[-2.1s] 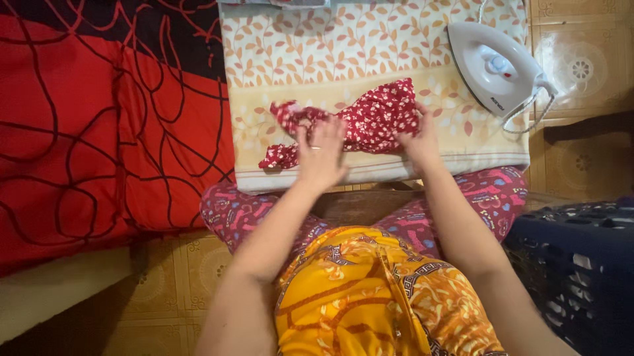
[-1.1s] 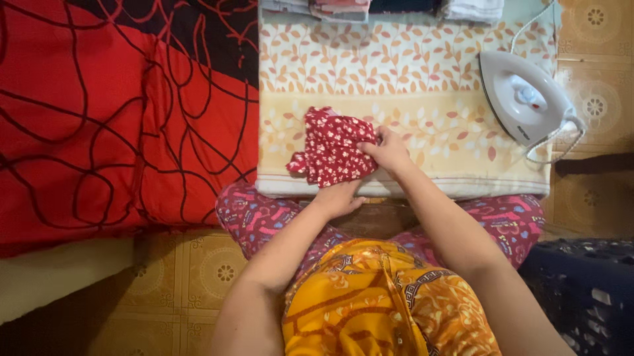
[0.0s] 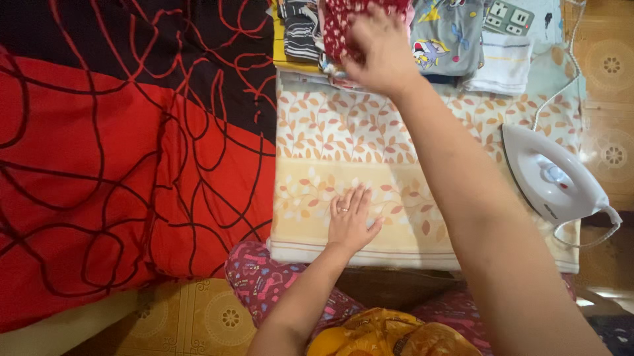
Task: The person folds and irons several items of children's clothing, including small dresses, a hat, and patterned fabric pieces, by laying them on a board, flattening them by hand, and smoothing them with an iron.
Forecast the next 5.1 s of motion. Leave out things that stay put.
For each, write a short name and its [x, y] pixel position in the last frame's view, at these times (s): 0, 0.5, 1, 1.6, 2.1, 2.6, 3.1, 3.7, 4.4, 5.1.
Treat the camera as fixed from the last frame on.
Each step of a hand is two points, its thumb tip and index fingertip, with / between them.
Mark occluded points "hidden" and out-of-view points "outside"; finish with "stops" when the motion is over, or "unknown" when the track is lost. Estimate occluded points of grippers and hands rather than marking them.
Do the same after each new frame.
red floral garment: [349, 24] [350, 5] [354, 15] stops
pink tank top with flower: hidden hidden hidden outside outside outside outside outside [506, 305] [460, 201]
left hand: [379, 220]/[368, 191] [378, 219]/[365, 189] [378, 219]/[367, 191] [407, 232]/[408, 210] outside outside outside outside [462, 300]/[477, 238] [376, 154]/[380, 152]
right hand: [350, 59]/[357, 38] [345, 22]/outside [366, 39]/outside outside outside outside outside outside [519, 288]/[510, 278] [554, 202]/[562, 208]

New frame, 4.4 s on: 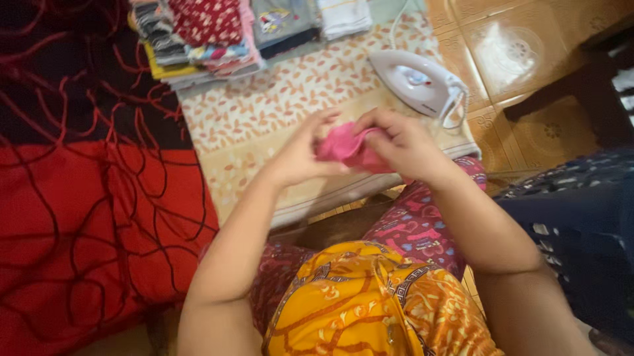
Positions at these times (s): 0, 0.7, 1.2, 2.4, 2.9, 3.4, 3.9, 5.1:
pink tank top with flower: [355, 147] [303, 87] [320, 123] stops
white electric iron: [416, 82] [416, 82] [416, 82] [310, 135] [304, 156] [306, 160] [309, 129] [346, 155]
left hand: [344, 169]/[337, 117] [238, 86]/[236, 81] [283, 170]/[284, 166] [287, 176]/[288, 173] [284, 177]/[286, 174] [280, 173]/[275, 165] [296, 169]/[292, 167] [299, 170]/[293, 168]
right hand: [370, 135]/[359, 131] [379, 66]/[383, 66] [371, 150]/[368, 146] [309, 137]/[300, 118] [313, 166]/[294, 147] [320, 176]/[296, 157] [312, 128]/[304, 107] [353, 165]/[344, 144]

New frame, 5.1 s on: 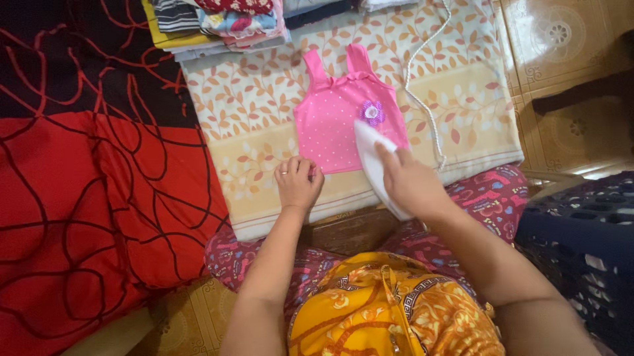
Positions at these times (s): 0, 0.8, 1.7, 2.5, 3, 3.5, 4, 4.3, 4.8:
pink tank top with flower: [347, 119] [347, 119] [346, 124] [338, 164] [336, 155] [331, 93] [337, 127] [334, 122] [334, 122]
white electric iron: [382, 166] [420, 145] [457, 105] [457, 105] [457, 105] [457, 105] [440, 101] [424, 112] [324, 124]
left hand: [320, 171]/[313, 168] [319, 170]/[313, 169] [319, 172]/[314, 171] [333, 169]/[339, 158] [281, 159]/[286, 150] [293, 129]/[293, 124] [302, 170]/[286, 161] stops
right hand: [387, 175]/[378, 151] [421, 143]/[418, 117] [390, 132]/[392, 111] [348, 198]/[359, 161] [389, 127]/[383, 118] [400, 109]/[389, 101] [446, 82]/[454, 54] [436, 106]/[442, 80] [333, 122]/[328, 100]

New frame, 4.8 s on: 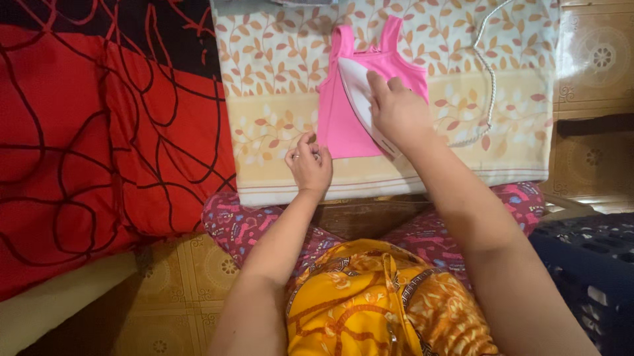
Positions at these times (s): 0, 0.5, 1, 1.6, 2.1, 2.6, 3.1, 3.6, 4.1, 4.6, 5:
pink tank top with flower: [371, 99] [371, 99] [371, 99] [371, 99] [371, 99] [371, 99] [375, 109] [368, 128] [401, 77] [360, 142] [358, 125]
white electric iron: [369, 101] [351, 125] [379, 154] [416, 107] [371, 127] [459, 137] [515, 123] stops
left hand: [325, 148]/[311, 132] [324, 147]/[312, 132] [327, 147]/[317, 132] [329, 149]/[324, 135] [328, 147]/[323, 135] [330, 149]/[323, 139] [329, 150]/[330, 143] [346, 154]/[344, 133] [322, 92]/[326, 74] [310, 179]/[315, 172] [313, 121]/[302, 107]
right hand: [374, 100]/[373, 75] [357, 134]/[353, 109] [383, 176]/[373, 142] [423, 107]/[423, 79] [373, 132]/[365, 109] [463, 137]/[463, 111] [407, 157]/[408, 135] [378, 162]/[375, 151] [471, 80]/[468, 76] [406, 172]/[403, 168] [401, 101]/[416, 83]

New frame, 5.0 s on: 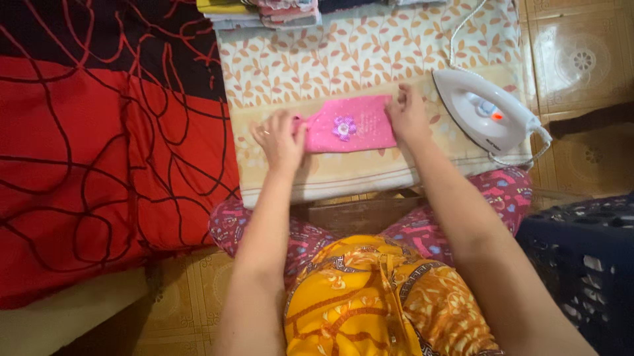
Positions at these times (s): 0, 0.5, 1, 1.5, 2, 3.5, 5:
pink tank top with flower: [347, 125] [340, 125] [314, 129] [326, 98] outside outside outside
left hand: [305, 125]/[295, 112] [348, 172]/[337, 146] [339, 171]/[337, 155] [338, 157]/[329, 139] [339, 149]/[326, 127] [633, 232]/outside outside
right hand: [385, 103]/[398, 87] [374, 125]/[383, 98] [337, 127]/[352, 108] [341, 106]/[339, 93] outside outside outside

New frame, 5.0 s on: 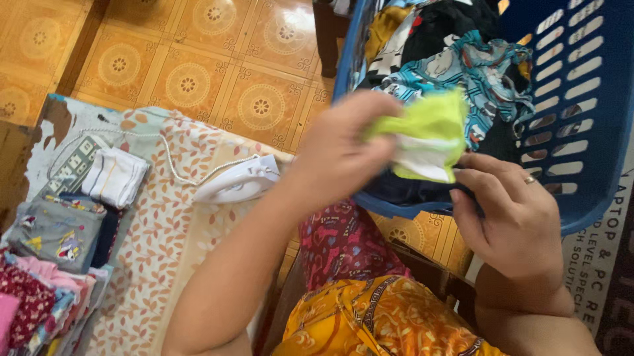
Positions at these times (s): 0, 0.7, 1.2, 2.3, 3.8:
white electric iron: [238, 182] [238, 182] [238, 182] [238, 182] [226, 312]
lime green underwear: [421, 133] [241, 294] [226, 333] [234, 311] [217, 297]
left hand: [385, 143]/[393, 121] [226, 309]/[223, 302] outside/[200, 348] [231, 337]/[230, 346] [222, 339]/[210, 343]
right hand: [456, 189]/[460, 172] [270, 247]/[258, 250] [236, 284]/[222, 286] [208, 279]/[205, 259] [230, 316]/[217, 307]

